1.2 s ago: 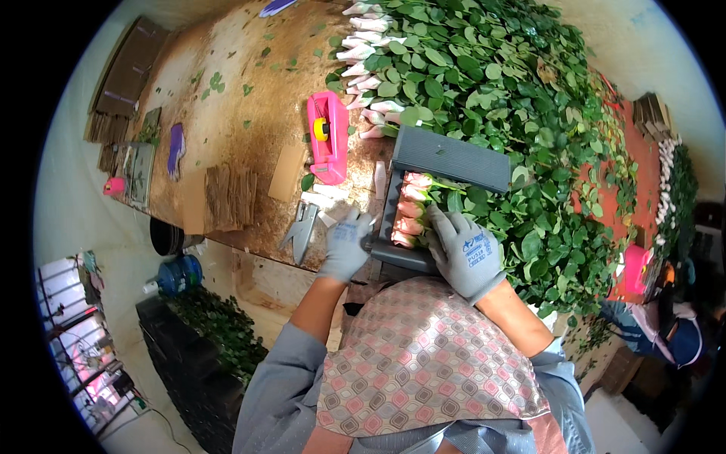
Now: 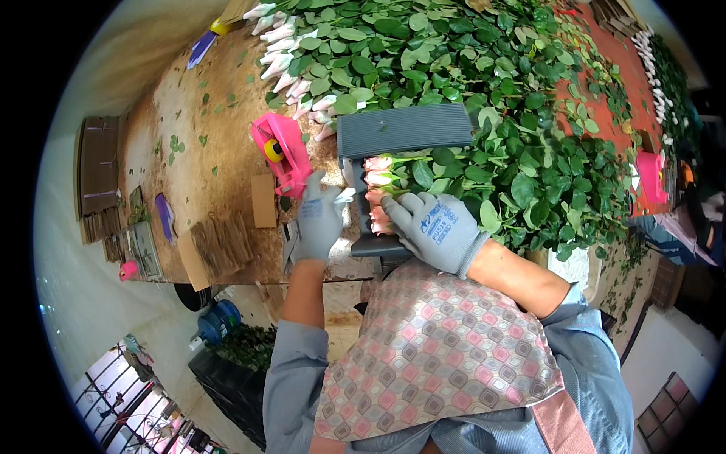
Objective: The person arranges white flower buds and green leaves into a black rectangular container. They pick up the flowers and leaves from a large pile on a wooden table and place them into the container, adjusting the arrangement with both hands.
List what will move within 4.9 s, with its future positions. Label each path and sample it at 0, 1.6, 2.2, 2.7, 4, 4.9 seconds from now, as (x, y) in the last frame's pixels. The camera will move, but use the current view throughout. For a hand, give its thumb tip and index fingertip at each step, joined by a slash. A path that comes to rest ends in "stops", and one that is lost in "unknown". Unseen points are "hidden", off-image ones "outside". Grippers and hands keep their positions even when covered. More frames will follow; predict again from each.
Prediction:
black corrugated wrapping sheet: (403, 187) (394, 219) (397, 205) (403, 178) (414, 176) (414, 176)
left hand: (337, 201)/(338, 188) (378, 291)/(361, 250) (389, 260)/(394, 237) (400, 215)/(409, 201) (275, 194)/(256, 188) (281, 203)/(245, 194)
right hand: (400, 231)/(388, 197) (405, 272)/(406, 236) (429, 187)/(426, 170) (409, 155)/(395, 126) (407, 180)/(382, 160) (402, 184)/(378, 164)

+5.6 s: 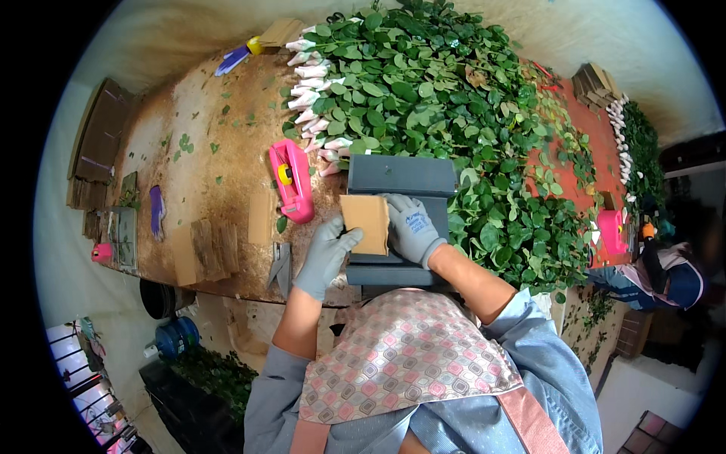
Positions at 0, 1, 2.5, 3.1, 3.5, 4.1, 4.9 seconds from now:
small brown cardboard piece: (365, 224) (381, 225) stops
leafy pink rose stem: hidden hidden (437, 23) outside (449, 204) (438, 222) (409, 262)
white mesh bud sleeve: hidden hidden (367, 10) hidden (365, 205) (377, 211) (370, 257)
left hand: (359, 232)/(362, 216) (384, 280)/(384, 254) (375, 274)/(380, 259) (378, 270)/(384, 254) (378, 271)/(384, 255) (375, 272)/(382, 254) (353, 258)/(351, 253)
right hand: (392, 229)/(378, 202) (391, 220)/(406, 221) (445, 29)/(442, 24) outside (479, 213)/(474, 202) (398, 227)/(398, 205) (398, 254)/(387, 247)

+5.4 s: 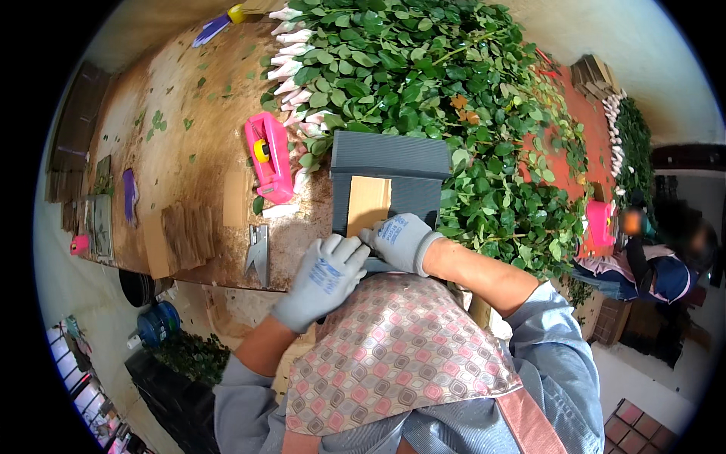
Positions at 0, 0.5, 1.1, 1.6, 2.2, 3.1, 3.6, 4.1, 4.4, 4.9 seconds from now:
leafy pink rose stem: (386, 252) (392, 250) (409, 245) (422, 244) (412, 246) (384, 256) (391, 247) stops
leafy pink rose stem: hidden hidden hidden (404, 99) (452, 158) (412, 224) (407, 231) stops
white mesh bud sleeve: hidden hidden hidden hidden (303, 139) (361, 230) (356, 236) (327, 219) (311, 209) (311, 209)
left hand: (354, 271)/(359, 248) (358, 263)/(366, 247) (359, 266)/(366, 253) (359, 266)/(366, 252) (361, 266)/(368, 247) (361, 266)/(366, 249) (345, 241)/(343, 229) (288, 230)/(285, 218) (360, 271)/(363, 251) (356, 264)/(367, 244)
right hand: (376, 246)/(372, 240) (378, 211)/(379, 198) (379, 153)/(380, 139) (413, 103)/(411, 99) (522, 186)/(509, 170) (384, 231)/(381, 223) (383, 235)/(369, 218) (380, 234)/(369, 220) (372, 236)/(370, 228) (383, 236)/(377, 227)

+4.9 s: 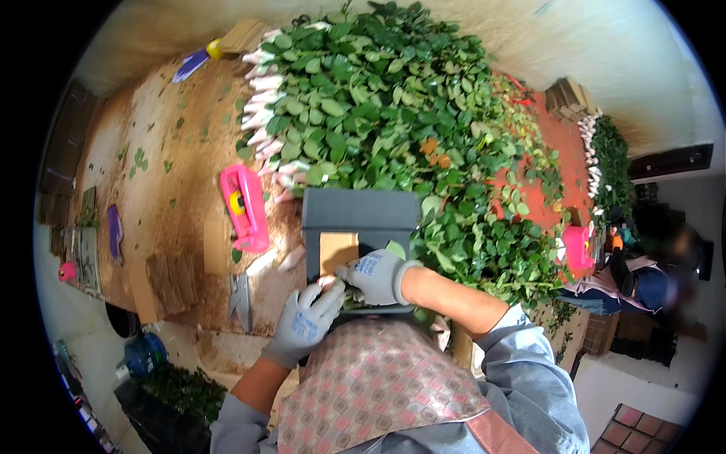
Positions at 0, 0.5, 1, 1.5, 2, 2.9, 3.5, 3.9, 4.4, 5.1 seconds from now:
leafy pink rose stem: (374, 284) (389, 279) stops
leafy pink rose stem: hidden hidden (367, 79) (370, 54) outside (400, 146) (425, 252) (398, 264) (383, 273) (378, 268)
white mesh bud sleeve: hidden hidden hidden (268, 67) hidden (235, 197) (336, 250) (323, 252) (326, 265) hidden
left hand: (332, 314)/(342, 294) (328, 316)/(340, 299) (331, 311)/(340, 297) (333, 310)/(343, 294) (335, 307)/(343, 292) (336, 310)/(344, 290) (333, 310)/(342, 290) (331, 313)/(339, 292) (319, 276)/(319, 261) (297, 301)/(295, 272)
right hand: (356, 287)/(350, 277) (366, 87)/(369, 80) (373, 97)/(375, 84) (397, 66)/(396, 58) (439, 4)/outside (454, 158)/(449, 145) (462, 260)/(458, 242) (347, 259)/(341, 245) (344, 266)/(340, 253) (350, 269)/(340, 250)

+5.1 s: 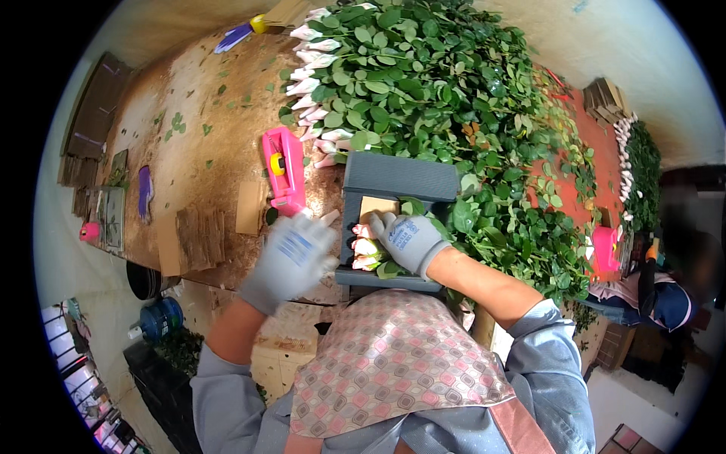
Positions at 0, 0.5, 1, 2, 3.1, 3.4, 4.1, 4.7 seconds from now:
leafy pink rose stem: hidden hidden (405, 93) (570, 4) (430, 214) (425, 218) (411, 226) (411, 226)
white mesh bud sleeve: hidden hidden hidden hidden (373, 208) (365, 213) (355, 213) (290, 228)
left hand: (330, 261)/(331, 232) (362, 279)/(375, 247) (357, 284)/(372, 249) (366, 271)/(375, 243) (363, 271)/(377, 246) (366, 280)/(376, 249) (341, 219)/(341, 214) (361, 256)/(370, 235)
right hand: (385, 236)/(377, 217) (384, 238)/(377, 226) (405, 105)/(404, 100) (569, 30)/outside (402, 222)/(402, 209) (392, 219)/(388, 210) (390, 217)/(383, 207) (383, 223)/(377, 204)

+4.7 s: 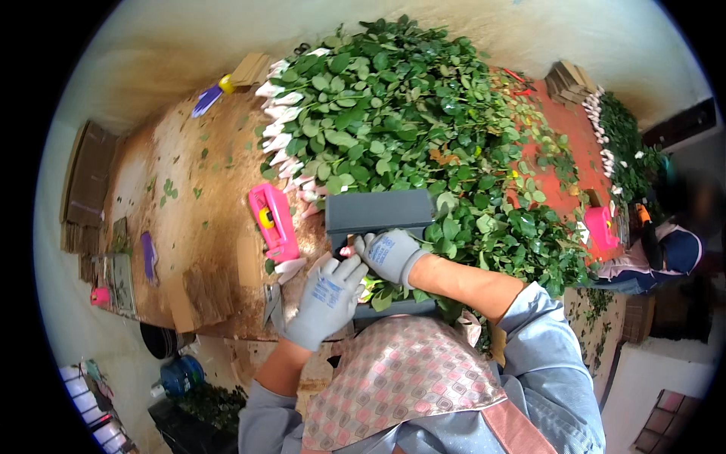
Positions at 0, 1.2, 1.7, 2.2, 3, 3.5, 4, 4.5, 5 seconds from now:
leafy pink rose stem: hidden (441, 98) (431, 227) (418, 234) (408, 235) (403, 232) (408, 233) (423, 239) (410, 247)
white mesh bud sleeve: hidden (334, 166) (348, 249) (352, 240) (348, 237) (293, 277) (293, 277) hidden hidden
left hand: (354, 290)/(360, 269) (361, 287)/(366, 266) (364, 286)/(369, 263) (364, 288)/(368, 266) (320, 248)/(320, 243) (365, 286)/(367, 266) (361, 286)/(364, 272) (364, 276)/(364, 246) (365, 284)/(364, 246)
right hand: (372, 256)/(363, 240) (451, 99)/(434, 70) (481, 231)/(463, 209) (437, 242)/(430, 225) (381, 237)/(372, 226) (379, 244)/(374, 231) (371, 252)/(367, 239) (415, 254)/(418, 228) (430, 252)/(434, 236)

